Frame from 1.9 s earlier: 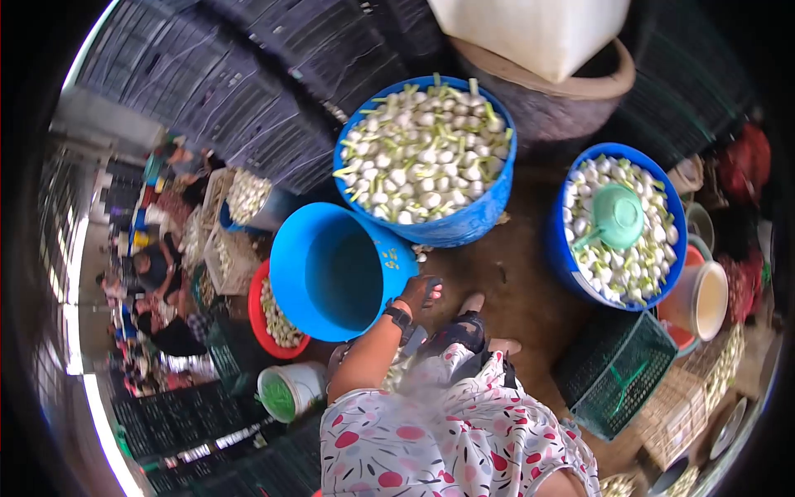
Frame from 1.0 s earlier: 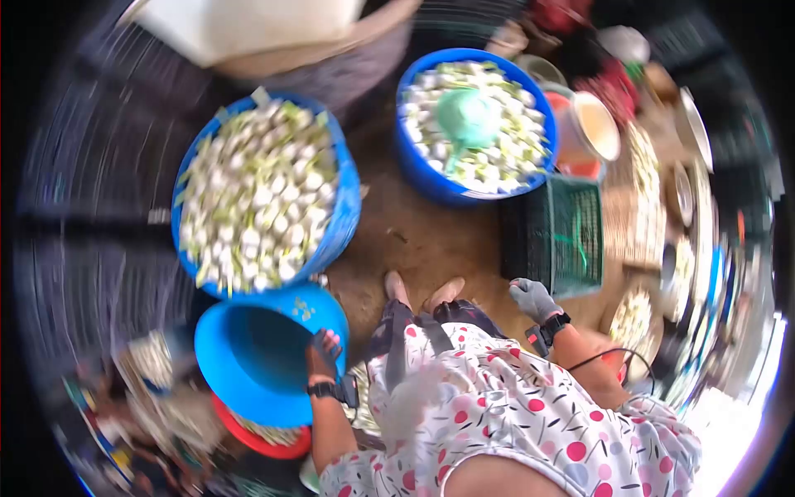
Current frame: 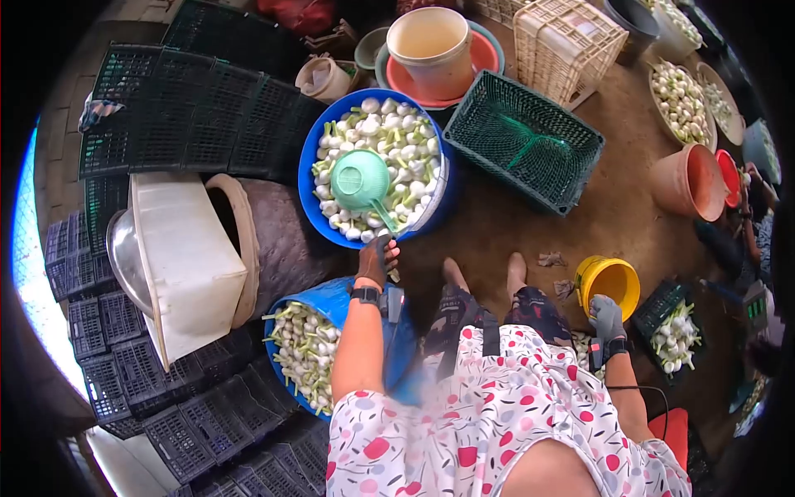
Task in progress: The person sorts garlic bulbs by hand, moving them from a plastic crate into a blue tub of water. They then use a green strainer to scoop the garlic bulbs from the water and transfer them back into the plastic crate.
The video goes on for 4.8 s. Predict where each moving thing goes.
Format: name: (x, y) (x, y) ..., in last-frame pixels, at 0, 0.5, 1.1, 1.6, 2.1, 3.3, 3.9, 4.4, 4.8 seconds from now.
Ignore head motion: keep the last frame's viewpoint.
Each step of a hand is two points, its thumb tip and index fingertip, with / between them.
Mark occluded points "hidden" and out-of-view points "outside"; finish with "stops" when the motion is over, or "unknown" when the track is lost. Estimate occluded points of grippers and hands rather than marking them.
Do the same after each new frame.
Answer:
green plastic strainer: (360, 180) (359, 181) (355, 157) (582, 330) (594, 391) (574, 412) (618, 237) (580, 135) (506, 161)
bunch of garlic bulbs: hidden hidden hidden hidden hidden (553, 403) (599, 229) (519, 137) (519, 137)
left hand: (382, 237)/(389, 237) (380, 228)/(376, 225) (388, 189)/(393, 192) (533, 341)/(525, 341) (584, 343)/(589, 338) (567, 412)/(567, 401) (612, 232)/(607, 214) (468, 154)/(470, 153) (409, 231)/(413, 231)
right hand: (597, 301)/(594, 300) (581, 375)/(577, 380) (523, 294)/(522, 292) (562, 333)/(554, 324) (568, 390)/(562, 394) (544, 408)/(540, 410) (577, 264)/(579, 257) (567, 183)/(572, 190) (513, 216)/(516, 221)

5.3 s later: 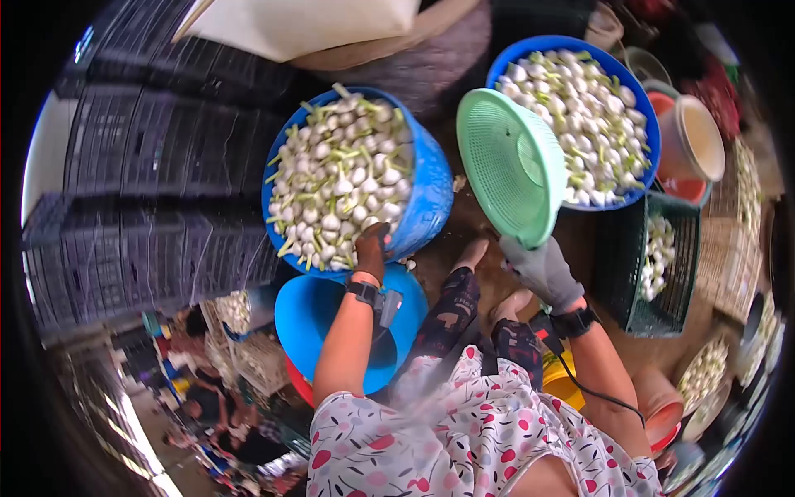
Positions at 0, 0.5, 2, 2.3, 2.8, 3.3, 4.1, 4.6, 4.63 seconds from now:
green plastic strainer: (511, 166) (348, 128) (336, 151) (337, 149) (569, 190) (685, 293) (347, 158) (353, 167) (355, 166)
bunch of garlic bulbs: hidden hidden (316, 164) (310, 163) (533, 171) (681, 261) hidden hidden hidden
left hand: (386, 226)/(386, 223) (316, 212)/(309, 222) (302, 160)/(319, 161) (290, 157)/(309, 155) (508, 134)/(521, 136) (643, 245)/(640, 245) (299, 222)/(302, 227) (312, 217)/(303, 220) (297, 206)/(296, 216)
right hand: (508, 254)/(509, 252) (374, 168)/(382, 169) (337, 198)/(342, 197) (343, 200)/(349, 202) (537, 259)/(533, 269) (659, 317)/(656, 324) (357, 214)/(367, 220) (370, 209)/(372, 210) (372, 209)/(374, 210)

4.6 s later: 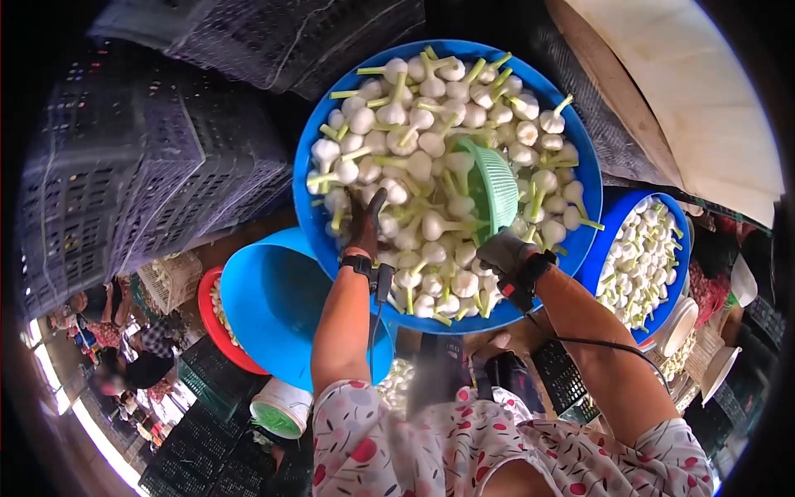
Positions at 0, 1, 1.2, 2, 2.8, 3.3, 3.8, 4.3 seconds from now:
green plastic strainer: (489, 186) (539, 213) (563, 236) (628, 426) (634, 387) (531, 221) (508, 192) (546, 220)
bunch of garlic bulbs: hidden (494, 195) (535, 217) (635, 413) hidden hidden hidden hidden
bunch of garlic bulbs: hidden hidden hidden hidden hidden hidden (476, 201) (515, 214)
left hand: (392, 194)/(357, 186) (470, 192)/(474, 163) (530, 200)/(513, 163) (639, 408)/(642, 394) (560, 314)/(551, 301) (378, 237)/(350, 221) (448, 185)/(450, 189) (499, 184)/(495, 195)
right hand: (483, 263)/(484, 264) (508, 293)/(504, 288) (528, 320)/(523, 310) (602, 436)/(603, 435) (602, 409)/(601, 409) (510, 298)/(514, 299) (497, 261)/(500, 262) (520, 296)/(511, 281)

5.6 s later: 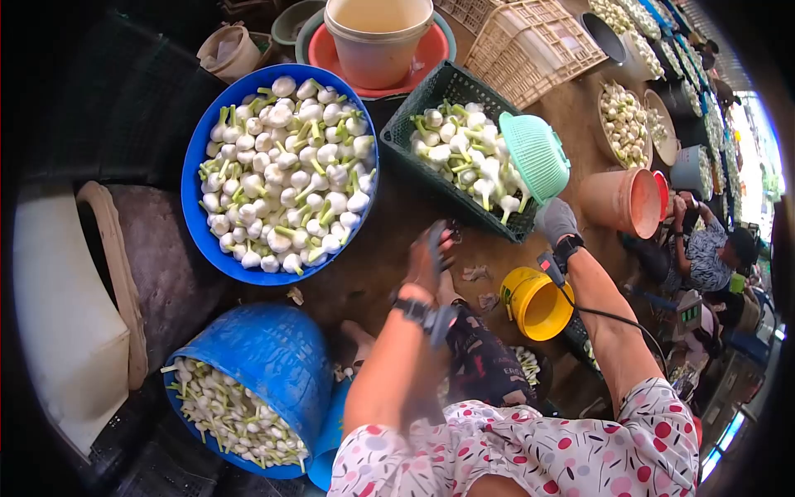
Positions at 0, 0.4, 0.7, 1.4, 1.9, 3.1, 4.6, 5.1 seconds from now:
green plastic strainer: (535, 157) (454, 205) (256, 369) (322, 322) (350, 279) (357, 284) (353, 297) (362, 299)
left hand: (431, 227)/(439, 225) (298, 367)/(306, 352) (278, 403)/(288, 383) (358, 364)/(336, 354) (379, 327)/(362, 316) (379, 324)/(373, 320) (367, 333)/(367, 332) (372, 334)/(373, 330)
right hand: (540, 211)/(543, 214) (450, 289)/(454, 294) (296, 440)/(295, 431) (486, 148)/(500, 138) (479, 178)/(467, 155) (477, 108)/(481, 92) (511, 188)/(512, 177) (482, 174)/(475, 157)

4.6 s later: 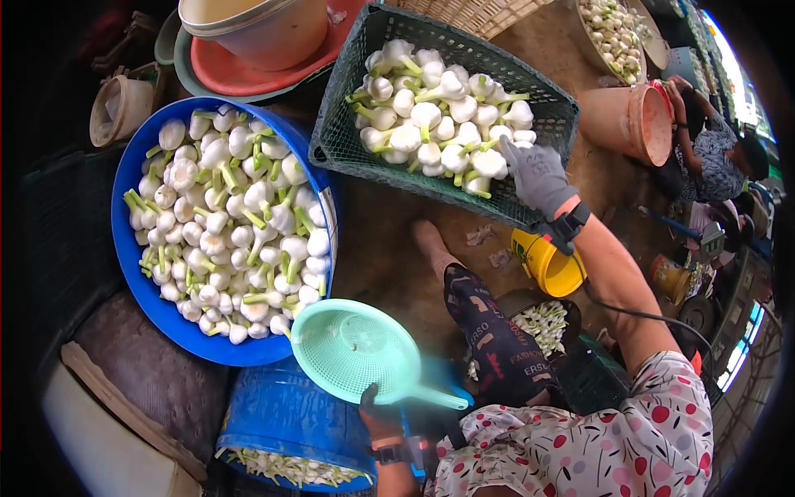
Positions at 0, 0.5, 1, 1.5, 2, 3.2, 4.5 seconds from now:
green plastic strainer: (355, 352) (366, 352) (358, 370) (266, 489) (292, 454) (266, 485) (618, 177)
bunch of garlic bulbs: hidden hidden hidden hidden hidden outside (504, 114)
left hand: (383, 387)/(383, 384) (390, 389)/(388, 381) (374, 412)/(373, 400) (303, 493)/(298, 482) (347, 461)/(337, 460) outside/(249, 494) (534, 151)/(528, 114)
right hand: (514, 171)/(511, 152) (471, 169)/(455, 144) (497, 194)/(503, 174) outside (331, 460)/(331, 457) outside (590, 226)/(590, 232)

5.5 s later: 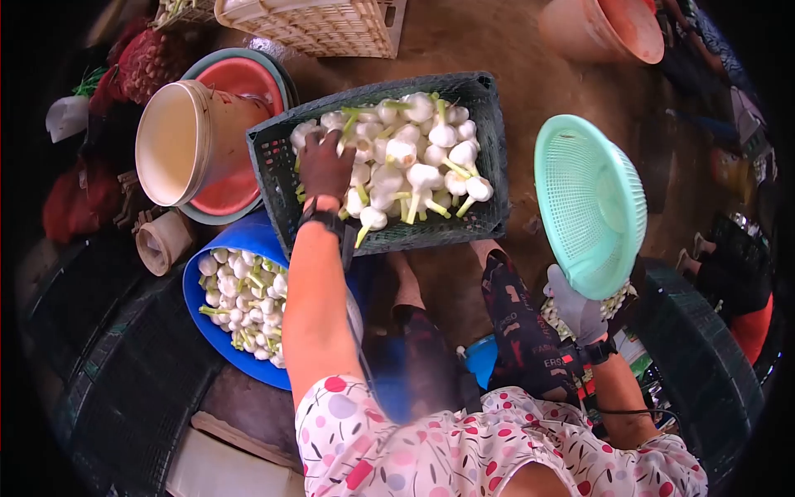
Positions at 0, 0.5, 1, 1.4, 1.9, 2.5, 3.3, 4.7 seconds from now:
green plastic strainer: (590, 205) (589, 224) (588, 212) (584, 212) (586, 215) stops
left hand: (352, 150)/(337, 133) (375, 176)/(358, 156) (426, 165)/(407, 142) (319, 148)/(295, 147) (318, 154)/(302, 149) (451, 112)/(447, 118) (449, 272)/(437, 268) (359, 197)/(352, 186)
right hand: (553, 273)/(553, 286) (545, 285)/(545, 296) (550, 282)/(554, 281) (551, 272)/(555, 275) (554, 270)/(554, 272) (562, 264)/(563, 269) stops

